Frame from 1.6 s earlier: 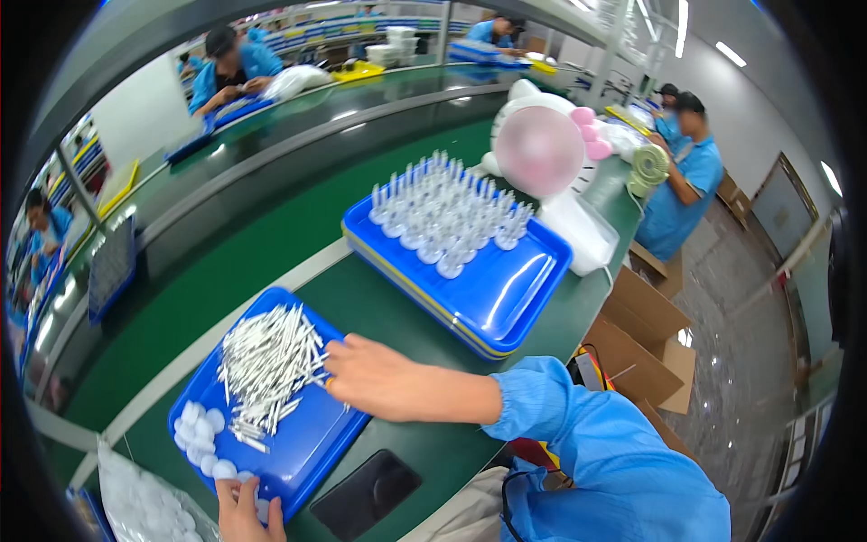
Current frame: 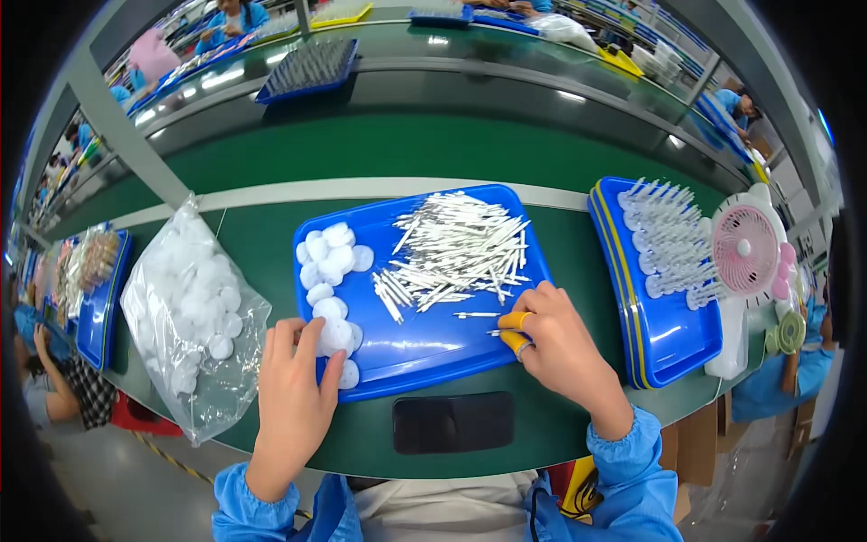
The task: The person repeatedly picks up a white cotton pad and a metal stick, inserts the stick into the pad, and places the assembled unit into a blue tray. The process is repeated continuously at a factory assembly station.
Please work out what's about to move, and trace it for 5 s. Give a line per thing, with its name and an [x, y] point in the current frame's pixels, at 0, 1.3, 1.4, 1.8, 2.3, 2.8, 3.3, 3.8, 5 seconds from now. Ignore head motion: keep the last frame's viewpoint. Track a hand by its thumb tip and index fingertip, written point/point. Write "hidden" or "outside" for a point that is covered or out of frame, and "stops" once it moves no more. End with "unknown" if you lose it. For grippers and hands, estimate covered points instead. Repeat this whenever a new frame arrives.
white round pad: [329, 339] [430, 338] [431, 338] [430, 346] [416, 326] [423, 334] stops
white metal-tipped stick: [499, 333] [449, 345] [448, 345] [441, 355] [439, 354] [447, 362] hidden hidden hidden
white metal-tipped stick: [477, 314] [477, 314] [477, 314] [477, 314] [473, 319] [445, 345] stops
left hand: [335, 357]/[321, 324] [427, 352]/[425, 337] [427, 354]/[425, 337] [427, 360]/[426, 343] [412, 339]/[414, 323] [418, 347]/[422, 331] [419, 348]/[413, 334] stops
right hand: [519, 342]/[504, 327] [478, 381]/[460, 343] [476, 382]/[458, 343] [465, 390]/[460, 367] [497, 338]/[482, 318] [479, 370]/[455, 342] [472, 381]/[456, 352] [472, 377]/[453, 348] [470, 370]/[454, 344]

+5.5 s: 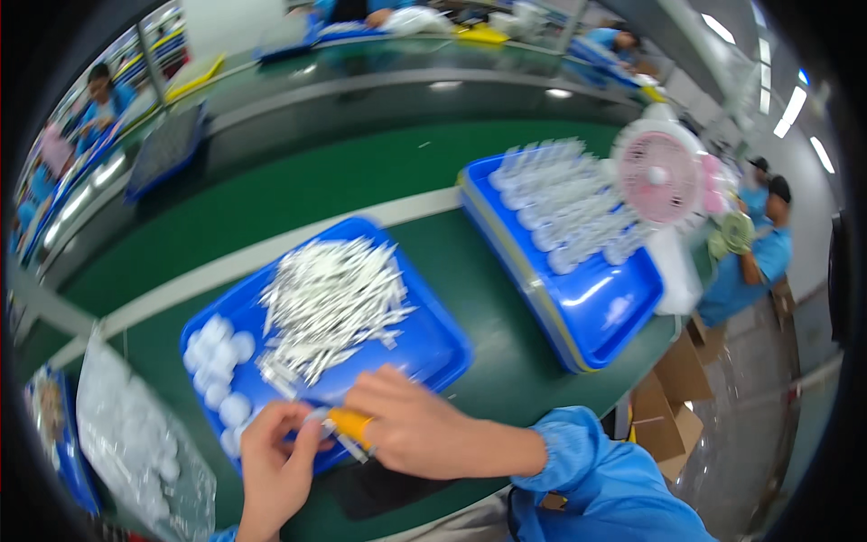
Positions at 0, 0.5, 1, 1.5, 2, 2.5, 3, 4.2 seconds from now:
white round pad: [317, 419] [309, 410] [311, 408] [309, 409] [269, 392] [300, 394] [321, 406] [310, 404]
white metal-tipped stick: hidden hidden hidden hidden [302, 409] [332, 420] [351, 429] [343, 431]
white metal-tipped stick: hidden hidden hidden hidden [302, 405] [333, 415] [353, 425] [343, 425]
left hand: [314, 421]/[313, 417] [308, 414]/[303, 410] [314, 416]/[304, 412] [308, 424]/[301, 418] [273, 399]/[270, 392] [302, 405]/[294, 394] [323, 418]/[317, 404] [317, 414]/[311, 401]
right hand: [364, 439]/[352, 430] [372, 433]/[357, 422] [345, 426]/[332, 422] [334, 430]/[329, 424] [347, 376]/[351, 373] [387, 417]/[358, 392] [394, 417]/[353, 402] [394, 435]/[354, 407]

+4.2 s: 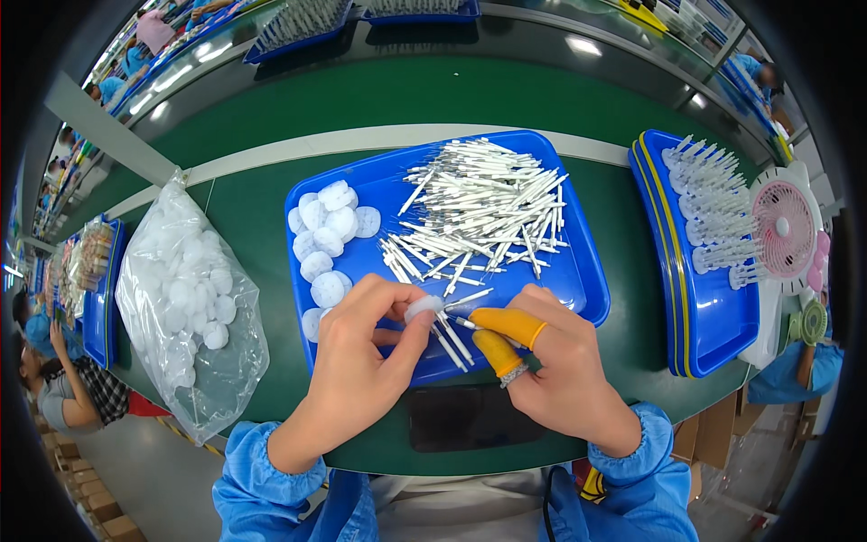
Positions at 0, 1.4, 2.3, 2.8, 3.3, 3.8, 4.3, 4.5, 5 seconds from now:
white round pad: [424, 308] [438, 318] [440, 327] [404, 295] [435, 317] [438, 320] [441, 309] [440, 314] [442, 317]
white metal-tipped stick: [450, 348] [464, 358] [437, 346] [421, 339] [450, 362] hidden hidden hidden hidden
white metal-tipped stick: [458, 341] [474, 350] [448, 339] [433, 332] [459, 356] hidden hidden hidden hidden
white metal-tipped stick: [466, 322] [463, 324] [450, 334] [439, 326] [470, 354] hidden hidden hidden hidden
white metal-tipped stick: [469, 298] [469, 298] [469, 298] [473, 313] [459, 329] [453, 324] hidden hidden hidden
left hand: [427, 321]/[427, 304] [430, 336]/[420, 323] [437, 346]/[433, 327] [401, 306]/[395, 293] [430, 333]/[426, 316] [433, 338]/[431, 320] [446, 332]/[431, 302] [450, 342]/[436, 288] [454, 348]/[438, 284]
right hand: [502, 369]/[478, 325] [504, 353]/[484, 329] [472, 373]/[463, 347] [508, 331]/[497, 310] [505, 367]/[477, 332] [485, 372]/[471, 346] [483, 360]/[467, 324] [503, 361]/[476, 317] [502, 375]/[466, 332]

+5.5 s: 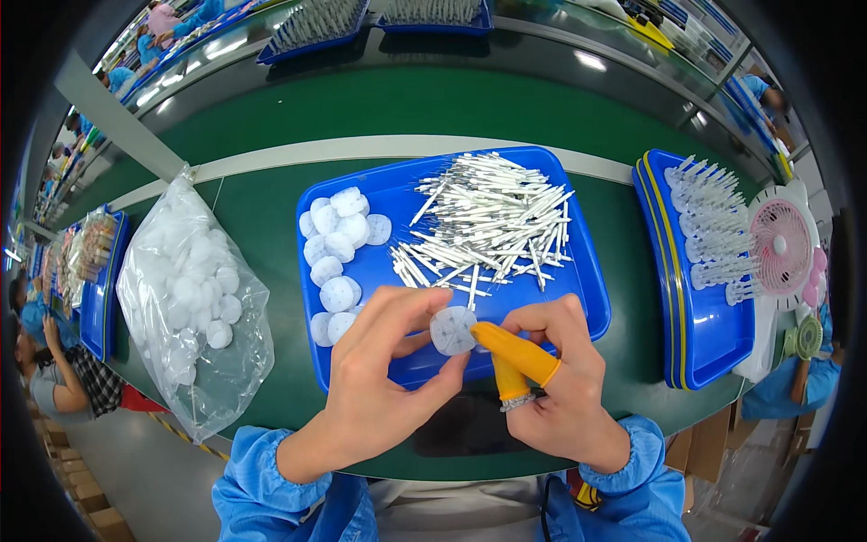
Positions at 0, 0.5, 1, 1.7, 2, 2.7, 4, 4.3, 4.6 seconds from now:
white round pad: [454, 329] [455, 338] [462, 350] [466, 346] [464, 344] [461, 341] [727, 296] stops
white round pad: hidden hidden hidden hidden hidden hidden [352, 325] [346, 328] [374, 312]
white metal-tipped stick: hidden hidden hidden hidden hidden hidden hidden [462, 287] [459, 330]
left hand: [460, 357]/[450, 292] [464, 363]/[456, 300] [460, 377]/[467, 311] [462, 373]/[465, 304] [462, 372]/[461, 302] [467, 379]/[459, 302] [362, 336]/[354, 299] [357, 346]/[346, 311] [374, 330]/[374, 300]
right hand: [513, 382]/[483, 337] [515, 380]/[490, 340] [508, 381]/[472, 339] [514, 386]/[478, 348] [515, 391]/[485, 359] [508, 369]/[498, 333] [545, 345]/[543, 324] [482, 313]/[492, 308] [486, 360]/[468, 328]

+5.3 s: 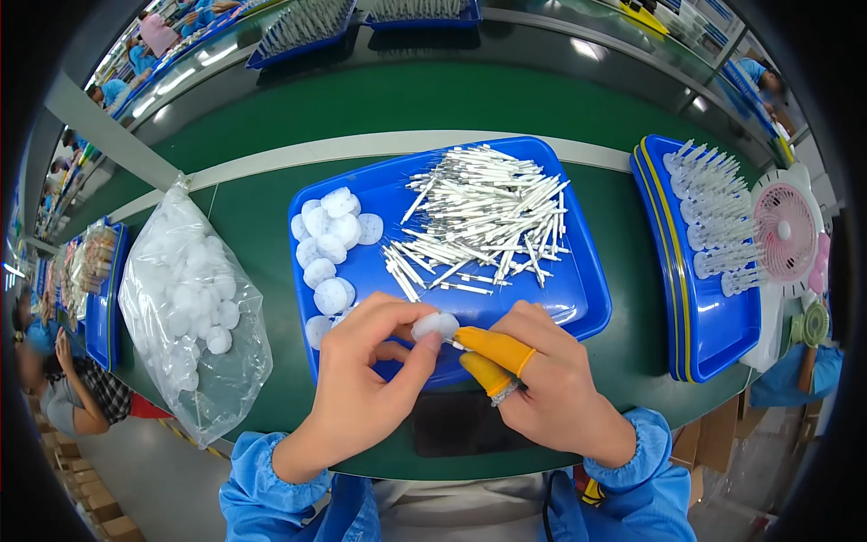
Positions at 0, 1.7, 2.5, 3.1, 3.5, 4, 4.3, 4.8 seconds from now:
white round pad: [435, 327] [434, 328] [435, 331] [440, 338] [436, 334] [405, 313] [423, 325] [431, 332]
white metal-tipped stick: [459, 346] [465, 364] [462, 355] [452, 352] [445, 349] [436, 346] [443, 368] hidden
white metal-tipped stick: hidden [462, 344] [456, 342] [454, 346] [450, 342] [445, 335] [456, 365] hidden
white metal-tipped stick: hidden [467, 293] [467, 293] [467, 293] [467, 293] [464, 312] [449, 347] [445, 336]
left hand: [430, 337]/[433, 316] [426, 339]/[430, 321] [432, 341]/[421, 332] [438, 354]/[433, 336] [434, 355]/[431, 331] [407, 325]/[404, 310] [421, 337]/[422, 322] [428, 346]/[421, 331]
right hand: [494, 390]/[472, 350] [500, 383]/[474, 346] [501, 388]/[474, 348] [482, 389]/[469, 359] [470, 379]/[456, 355] [498, 335]/[474, 311] [490, 380]/[463, 349] [481, 374]/[463, 346]

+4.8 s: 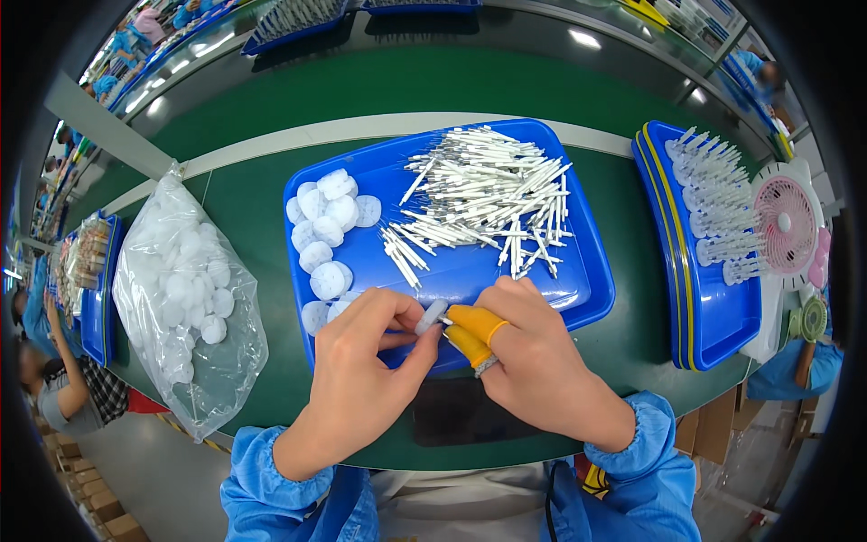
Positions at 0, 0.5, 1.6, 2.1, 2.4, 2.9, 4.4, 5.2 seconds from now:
white round pad: [431, 317] [432, 326] [423, 308] [433, 313] [433, 318] [441, 304] [452, 324] [463, 336]
white metal-tipped stick: [446, 321] hidden [461, 347] hidden hidden hidden hidden hidden
white metal-tipped stick: hidden [506, 287] [449, 332] [448, 317] [447, 326] hidden hidden hidden
left hand: [428, 332]/[420, 316] [432, 344]/[428, 325] [421, 323]/[415, 308] [427, 327]/[421, 315] [432, 335]/[426, 317] [440, 331]/[429, 291] [453, 355]/[439, 289] [456, 367]/[456, 305]
right hand: [482, 361]/[464, 331] [468, 369]/[452, 340] [499, 367]/[466, 336] [488, 357]/[466, 327] [483, 368]/[466, 340] [490, 352]/[467, 313] [515, 369]/[485, 327] [512, 377]/[481, 343]

